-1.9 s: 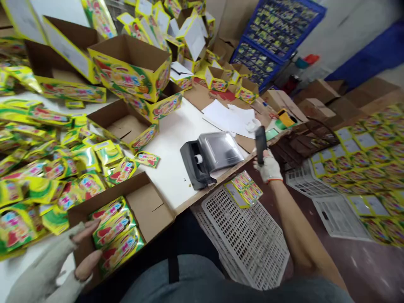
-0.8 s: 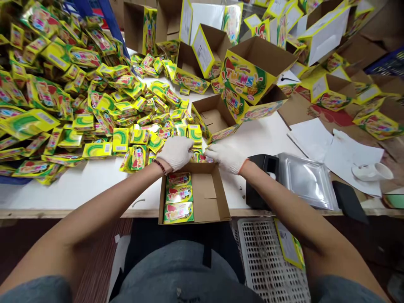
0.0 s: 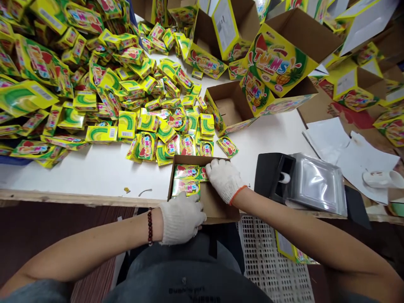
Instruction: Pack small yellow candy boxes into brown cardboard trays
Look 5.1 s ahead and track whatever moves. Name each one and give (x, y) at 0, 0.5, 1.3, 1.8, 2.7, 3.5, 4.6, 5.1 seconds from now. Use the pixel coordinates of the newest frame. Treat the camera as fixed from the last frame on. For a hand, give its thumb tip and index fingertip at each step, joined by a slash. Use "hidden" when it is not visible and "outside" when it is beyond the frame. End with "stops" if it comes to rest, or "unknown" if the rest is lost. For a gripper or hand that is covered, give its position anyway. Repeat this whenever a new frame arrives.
small yellow candy box: (227, 146) (227, 146) (224, 142) (223, 165) (206, 189) hidden (209, 190) (209, 190)
small yellow candy box: hidden hidden hidden hidden hidden (211, 200) (208, 209) (209, 208)
left hand: (198, 231)/(196, 224) (192, 233)/(189, 229) (209, 197)/(204, 191) unknown
right hand: (213, 172)/(210, 171) (209, 181)/(208, 177) (225, 147)/(231, 136) (229, 182)/(227, 154) (209, 193)/(200, 187) (224, 193)/(224, 186) (210, 212)/(205, 213) (208, 140)/(210, 138)

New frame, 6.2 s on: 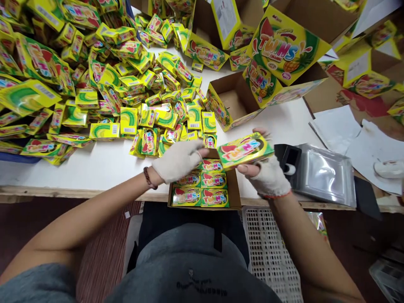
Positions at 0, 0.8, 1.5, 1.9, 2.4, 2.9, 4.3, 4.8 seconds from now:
small yellow candy box: (245, 151) (184, 180) (174, 179) stops
small yellow candy box: (197, 164) (175, 163) stops
small yellow candy box: hidden (169, 134) (183, 162) (183, 196) (174, 196) stops
small yellow candy box: hidden hidden (168, 134) (168, 134) (175, 134) (195, 126) (202, 164) (203, 165)
small yellow candy box: hidden hidden (140, 144) (140, 144) (140, 144) (140, 144) (144, 139) (190, 180)
left hand: (204, 156)/(204, 158) (164, 130)/(172, 126) unknown
right hand: (233, 164)/(245, 132) (197, 189)/(190, 183) (197, 167)/(200, 160) (198, 195)/(198, 190) (193, 193)/(191, 198) (202, 141)/(202, 133) (204, 165)/(203, 160) (208, 180)/(196, 167)

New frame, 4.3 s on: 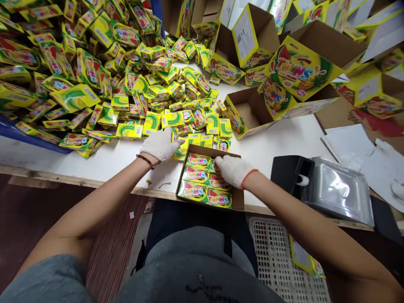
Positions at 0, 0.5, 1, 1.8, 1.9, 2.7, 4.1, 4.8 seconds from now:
small yellow candy box: (172, 137) (217, 174) (217, 180) (222, 180) stops
small yellow candy box: hidden (177, 149) (178, 150) (180, 151) (179, 149) (202, 136) hidden (202, 158)
small yellow candy box: hidden hidden hidden hidden hidden hidden (216, 167) (220, 195)
left hand: (185, 144)/(173, 139) (209, 181)/(210, 163) unknown
right hand: (221, 167)/(218, 163) (228, 179)/(216, 166) (222, 184)/(218, 181) (215, 166)/(211, 165) (216, 168)/(213, 168) (216, 134)/(209, 123) (229, 171)/(224, 165) (233, 198)/(222, 193)

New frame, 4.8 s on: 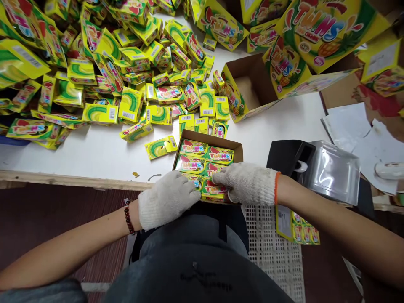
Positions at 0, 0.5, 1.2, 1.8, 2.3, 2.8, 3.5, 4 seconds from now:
brown cardboard tray: (208, 168) (207, 168) (204, 176) (204, 176) (204, 176) (206, 172) (208, 160) (206, 162)
small yellow candy box: (162, 147) (162, 147) (152, 140) (184, 167) (198, 144) (190, 166) (186, 160) hidden
small yellow candy box: (159, 114) (159, 114) (159, 114) (159, 114) (159, 114) (159, 114) (162, 113) (185, 156)
left hand: (189, 198)/(190, 200) (191, 197)/(192, 199) (158, 152)/(149, 136) (187, 176)/(187, 151) (196, 142)/(201, 150) (181, 159)/(181, 150) (162, 121)/(167, 111) (182, 142)/(183, 141)

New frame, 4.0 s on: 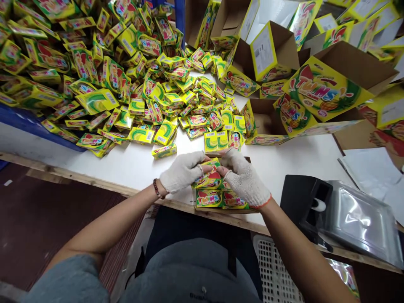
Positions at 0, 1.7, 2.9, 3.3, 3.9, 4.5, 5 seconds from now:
small yellow candy box: (164, 151) (209, 194) (204, 196) stops
small yellow candy box: (211, 141) (211, 141) (214, 136) (233, 159) (236, 171) (230, 168) (240, 168)
small yellow candy box: (222, 140) (222, 140) (222, 140) (222, 140) (222, 140) (222, 140) (229, 129)
left hand: (206, 162)/(206, 162) (201, 179)/(203, 162) (224, 140)/(217, 133) (231, 149)/(227, 161) (232, 166)/(228, 173) (228, 158)/(221, 157) (234, 136)/(226, 126)
right hand: (219, 168)/(217, 156) (225, 191)/(219, 189) (223, 185)/(224, 184) (245, 167)/(237, 163) (238, 183)/(234, 167) (232, 176)/(228, 171) (247, 180)/(240, 178)

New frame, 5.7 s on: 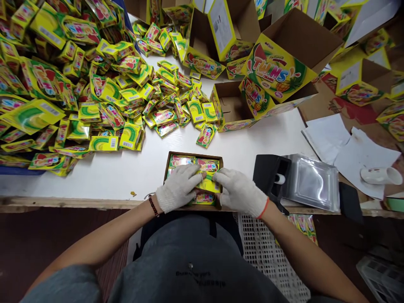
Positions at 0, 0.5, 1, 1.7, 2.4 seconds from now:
small yellow candy box: (209, 183) (203, 183) (201, 181) (208, 182) hidden
small yellow candy box: (206, 136) (206, 136) (206, 136) (222, 152) (203, 219)
left hand: (194, 189)/(202, 176) (200, 189)/(195, 173) (197, 187)/(193, 176) (217, 164)/(219, 150) (204, 185)/(209, 176)
right hand: (219, 191)/(213, 184) (210, 194)/(208, 191) (209, 191)/(207, 183) (227, 174)/(225, 162) (207, 229)/(199, 215)

